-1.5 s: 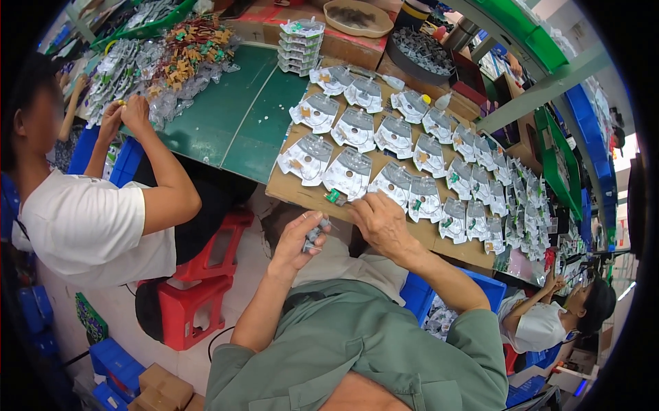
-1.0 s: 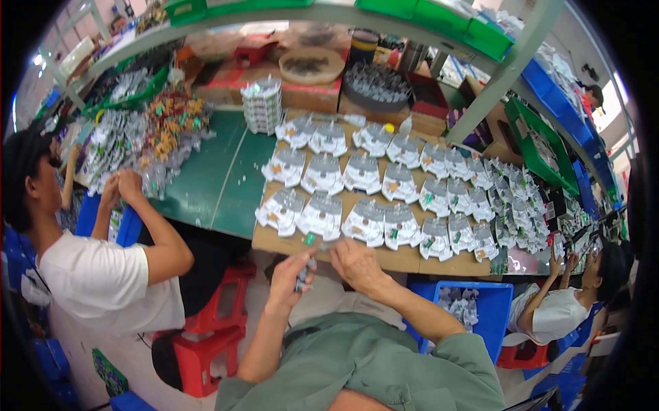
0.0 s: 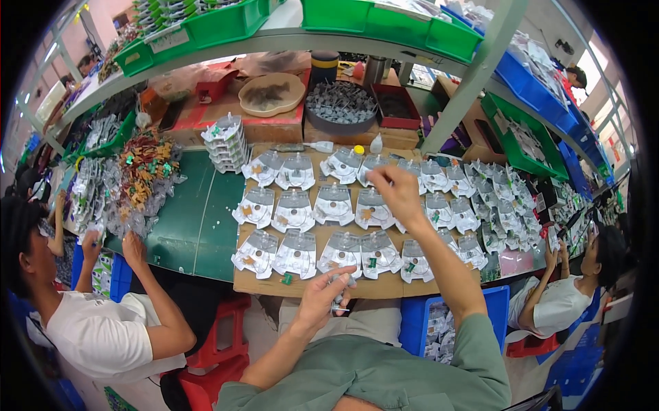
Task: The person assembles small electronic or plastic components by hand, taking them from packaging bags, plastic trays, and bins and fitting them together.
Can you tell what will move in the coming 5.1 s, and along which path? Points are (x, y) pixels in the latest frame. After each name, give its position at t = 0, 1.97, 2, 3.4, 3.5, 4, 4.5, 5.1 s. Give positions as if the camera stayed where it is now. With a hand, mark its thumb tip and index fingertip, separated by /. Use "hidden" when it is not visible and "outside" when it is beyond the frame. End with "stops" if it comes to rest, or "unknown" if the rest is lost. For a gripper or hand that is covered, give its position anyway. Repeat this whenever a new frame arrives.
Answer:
handful of small grey pinned parts: (340, 296) (330, 270) (333, 270) (350, 282) (352, 286) (362, 250) (361, 261) (371, 267)
grey plastic part with metal pin: hidden (341, 249) (344, 250) (360, 246) (360, 250) (417, 168) (407, 180) (406, 181)
left hand: (344, 278)/(353, 270) (329, 252)/(337, 242) (332, 253)/(339, 243) (365, 265)/(380, 255) (369, 269)/(384, 259) (363, 227)/(374, 227) (367, 240)/(374, 235) (379, 246)/(378, 229)
right hand: (371, 175)/(373, 177) (350, 240)/(350, 245) (353, 244)/(352, 248) (364, 246)/(358, 250) (370, 249)/(364, 251) (420, 171)/(424, 171) (415, 187)/(413, 185) (409, 179)/(410, 176)

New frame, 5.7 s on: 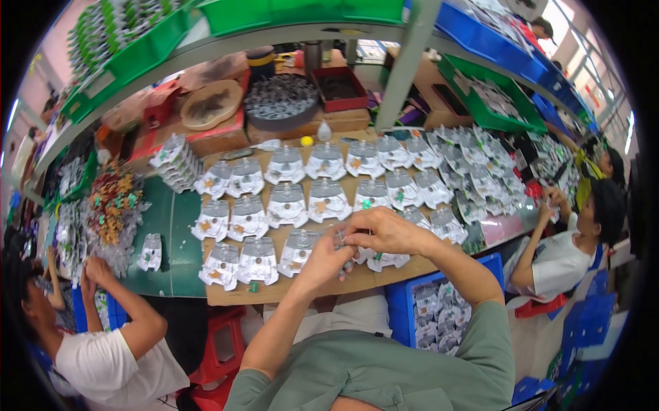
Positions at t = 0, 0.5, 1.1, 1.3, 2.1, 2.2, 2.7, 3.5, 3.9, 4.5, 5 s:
handful of small grey pinned parts: (345, 257) (352, 252) (347, 264) (351, 260) (368, 254) (371, 251) (358, 238) (371, 259) (383, 259) (381, 249) (379, 259)
grey plastic part with metal pin: (340, 237) (400, 147) (390, 155) (391, 157) hidden hidden hidden hidden hidden hidden hidden
grey plastic part with metal pin: hidden hidden hidden hidden (380, 229) (384, 227) (425, 153) (420, 158) hidden hidden hidden
grey plastic part with metal pin: hidden hidden hidden hidden hidden hidden hidden hidden (386, 237) (433, 189) (431, 186)
left hand: (355, 247)/(353, 233) (364, 232)/(375, 223) (360, 243)/(366, 229) (364, 241)/(365, 225) (388, 235)/(384, 220) (391, 231)/(391, 220) (361, 213)/(372, 216) (386, 238)/(382, 221) (397, 250)/(399, 232) (388, 226)/(396, 228) (387, 240)/(393, 236)
right hand: (353, 241)/(352, 236) (403, 146)/(405, 146) (399, 155)/(396, 153) (393, 155)/(396, 156) (385, 224)/(384, 230) (390, 224)/(389, 230) (427, 152)/(430, 155) (424, 155)/(430, 152) (393, 237)/(390, 245) (438, 193)/(440, 195) (440, 192)/(439, 192)

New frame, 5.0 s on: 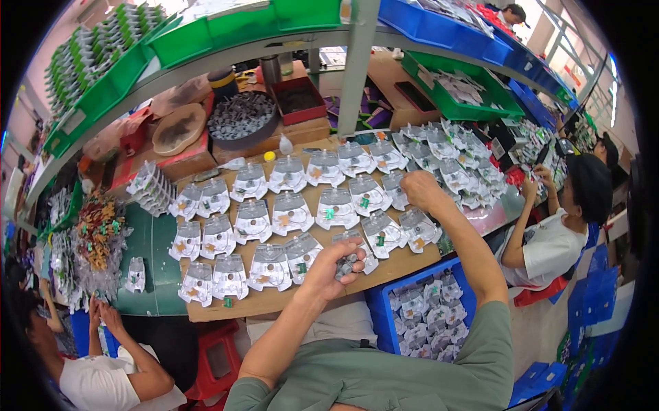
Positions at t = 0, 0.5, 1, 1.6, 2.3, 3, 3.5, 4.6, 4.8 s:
handful of small grey pinned parts: (346, 265) (345, 262) (353, 260) (356, 286) (357, 305) (353, 297) (354, 273) (337, 301) (336, 290)
grey plastic part with metal pin: hidden hidden hidden (434, 218) (384, 232) (386, 233) hidden hidden hidden
grey plastic part with metal pin: hidden hidden hidden hidden hidden hidden (353, 265) (369, 194) (365, 191)
left hand: (351, 245)/(359, 241) (336, 234)/(352, 241) (346, 231)/(358, 243) (370, 267)/(375, 261) (372, 292)/(374, 289) (369, 293)/(371, 274) (369, 280)/(363, 252) (346, 275)/(360, 283) (339, 263)/(357, 271)
right hand: (410, 190)/(410, 190) (348, 266)/(347, 251) (355, 250)/(357, 242) (441, 222)/(442, 219) (395, 237)/(391, 229) (391, 235)/(392, 232) (362, 271)/(359, 271) (374, 195)/(376, 192) (370, 193)/(372, 187)

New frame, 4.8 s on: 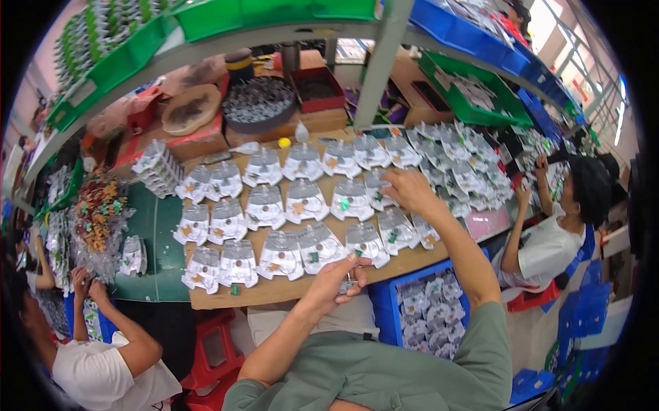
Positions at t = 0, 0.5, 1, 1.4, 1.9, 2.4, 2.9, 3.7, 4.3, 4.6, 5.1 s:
handful of small grey pinned parts: (348, 283) (344, 276) (338, 295) (333, 294) (330, 272) hidden hidden (324, 292) hidden hidden hidden
grey plastic part with metal pin: hidden (352, 253) (356, 199) (352, 205) hidden hidden hidden hidden hidden hidden hidden
left hand: (353, 255)/(369, 265) (344, 248)/(356, 257) (347, 285)/(354, 268) (343, 286)/(348, 261) (339, 282)/(326, 235) (359, 302)/(365, 277) (367, 302)/(373, 275) (334, 298)/(325, 249) (338, 302)/(344, 270) (335, 297)/(340, 270) (335, 294)/(338, 267)
right hand: (385, 188)/(387, 182) (359, 252)/(359, 248) (364, 206)/(363, 202) (355, 201)/(359, 197) (336, 267)/(335, 269) (376, 251)/(379, 249) (370, 257)/(371, 252) (338, 289)/(337, 290) (340, 255)/(339, 246) (340, 269)/(335, 257) (334, 259)/(334, 252)

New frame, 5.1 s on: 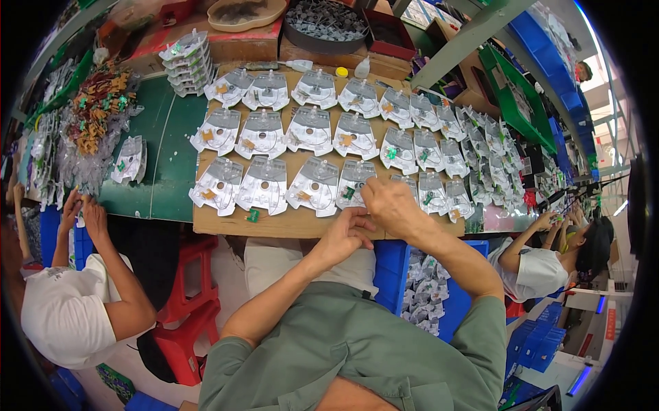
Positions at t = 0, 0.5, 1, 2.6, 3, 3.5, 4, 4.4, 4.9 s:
grey plastic part with metal pin: hidden hidden hidden (327, 226) (317, 190) (318, 195) hidden hidden hidden
few small grey pinned parts: hidden hidden hidden hidden hidden hidden hidden (339, 35) (326, 43)
left hand: (359, 242)/(366, 214) (355, 247)/(366, 201) (354, 237)/(353, 172) (326, 236)/(327, 183) (323, 238)/(319, 216) (328, 237)/(325, 216) (342, 253)/(346, 237) (338, 245)/(344, 228) (307, 175)/(324, 169)
right hand: (368, 205)/(371, 197) (366, 190)/(369, 187) (354, 232)/(355, 234) (334, 228)/(333, 226) (322, 189)/(326, 186) (324, 194)/(327, 191) (346, 43)/(348, 33) (338, 40)/(336, 29) (326, 41)/(320, 38)

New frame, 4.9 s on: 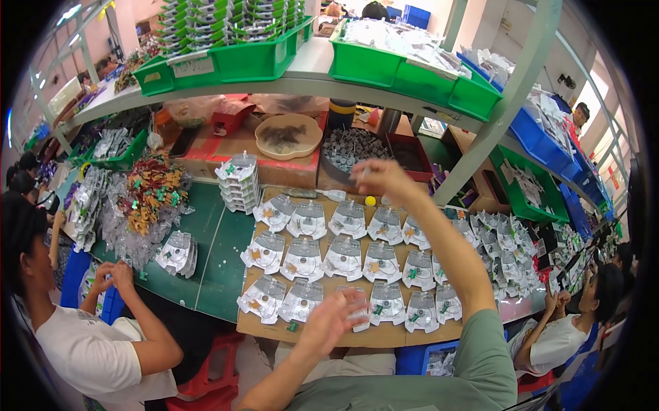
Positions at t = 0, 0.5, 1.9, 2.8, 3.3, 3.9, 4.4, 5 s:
few small grey pinned parts: (359, 177) (347, 298) (348, 310) (344, 337) (328, 335) (335, 344) hidden hidden
left hand: (342, 297)/(356, 291) (336, 284)/(351, 281) (352, 310)/(355, 305) (348, 342)/(353, 335) (335, 341)/(335, 322) (338, 349)/(336, 325) (301, 347)/(304, 328) (311, 347)/(316, 326)
right hand: (359, 176)/(354, 171) (354, 294)/(350, 283) (384, 294)/(385, 289) (350, 255)/(352, 256) (343, 285)/(346, 278) (347, 348)/(347, 345) (311, 298)/(315, 297) (309, 301)/(316, 299)

